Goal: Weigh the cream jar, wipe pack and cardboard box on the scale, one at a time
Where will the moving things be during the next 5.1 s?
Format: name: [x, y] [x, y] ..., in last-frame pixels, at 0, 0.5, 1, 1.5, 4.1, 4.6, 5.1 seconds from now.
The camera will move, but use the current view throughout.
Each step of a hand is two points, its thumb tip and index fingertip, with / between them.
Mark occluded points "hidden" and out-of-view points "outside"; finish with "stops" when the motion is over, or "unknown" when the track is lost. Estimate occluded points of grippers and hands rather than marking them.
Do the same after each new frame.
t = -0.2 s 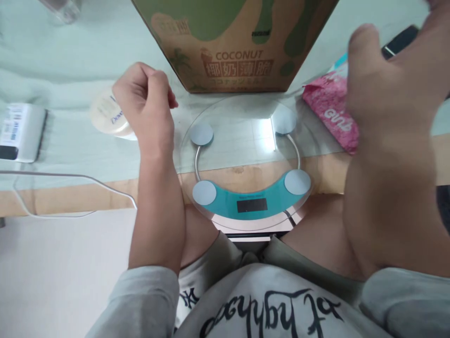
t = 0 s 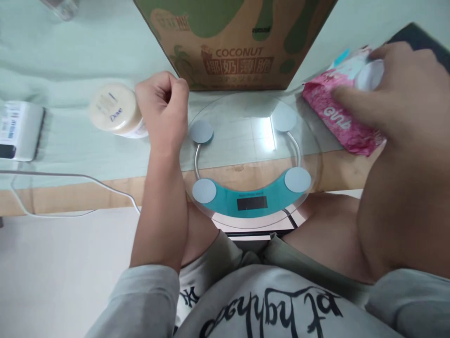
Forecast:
pink wet wipe pack: [349, 99] [358, 96] [363, 96] [371, 97] stops
Dove cream jar: [118, 111] [118, 111] [118, 111] [118, 111] [120, 107] [245, 132] [254, 148]
left hand: [173, 87]/[175, 106] [178, 89]/[180, 106] [176, 86]/[176, 107] [174, 83]/[163, 114] [141, 123]/[91, 89] [258, 185]/[247, 91] [207, 100]/[201, 110]
right hand: [336, 101]/[378, 49] [339, 123]/[370, 55] unknown

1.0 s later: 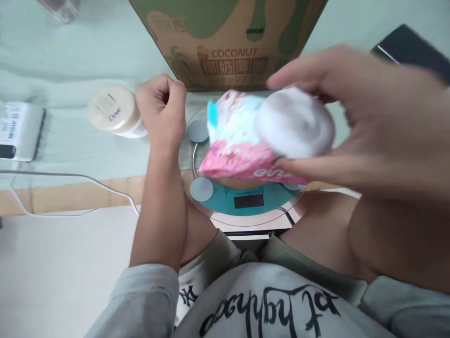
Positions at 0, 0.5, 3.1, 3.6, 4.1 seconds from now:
Dove cream jar: [117, 111] [117, 111] [120, 108] [241, 131] [251, 147]
left hand: [174, 87]/[174, 107] [171, 84]/[161, 114] [140, 123]/[91, 90] [252, 182]/[240, 91] [203, 100]/[198, 110]

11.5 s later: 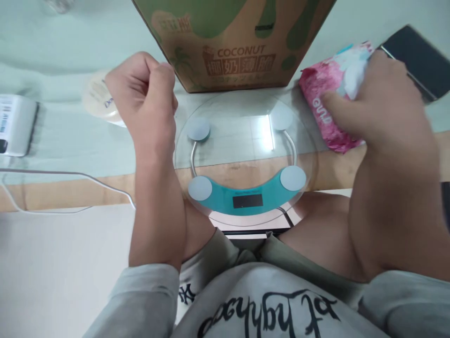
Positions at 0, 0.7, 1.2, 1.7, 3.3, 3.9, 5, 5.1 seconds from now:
pink wet wipe pack: [346, 94] [291, 125] [242, 152] [247, 149] [374, 90] [365, 97] stops
Dove cream jar: [104, 98] [104, 98] [104, 98] [104, 98] [117, 98] [172, 88] [252, 148] [252, 148]
left hand: [163, 66]/[155, 97] [145, 57]/[140, 89] [163, 77]/[150, 112] [206, 99]/[187, 132] [135, 116]/[90, 85] [184, 154]/[127, 36] [226, 108]/[198, 132] [209, 99]/[209, 118]

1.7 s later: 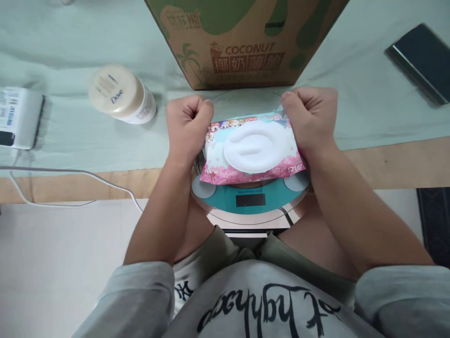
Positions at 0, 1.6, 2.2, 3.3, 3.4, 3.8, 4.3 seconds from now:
pink wet wipe pack: [252, 148] [385, 93] [377, 100] stops
Dove cream jar: [122, 95] [121, 93] [178, 85] [257, 147] [257, 147] [259, 149] [245, 135]
left hand: [212, 97]/[192, 129] [139, 112]/[96, 79] [188, 151]/[135, 30] [232, 107]/[203, 130] [217, 98]/[215, 117] [270, 204]/[285, 119] [261, 187]/[254, 93]
right hand: [276, 83]/[300, 119] [350, 92]/[370, 38] [291, 101]/[289, 76] [275, 113]/[264, 110] [275, 110]/[263, 111] [267, 111]/[263, 108] [272, 112]/[266, 107]

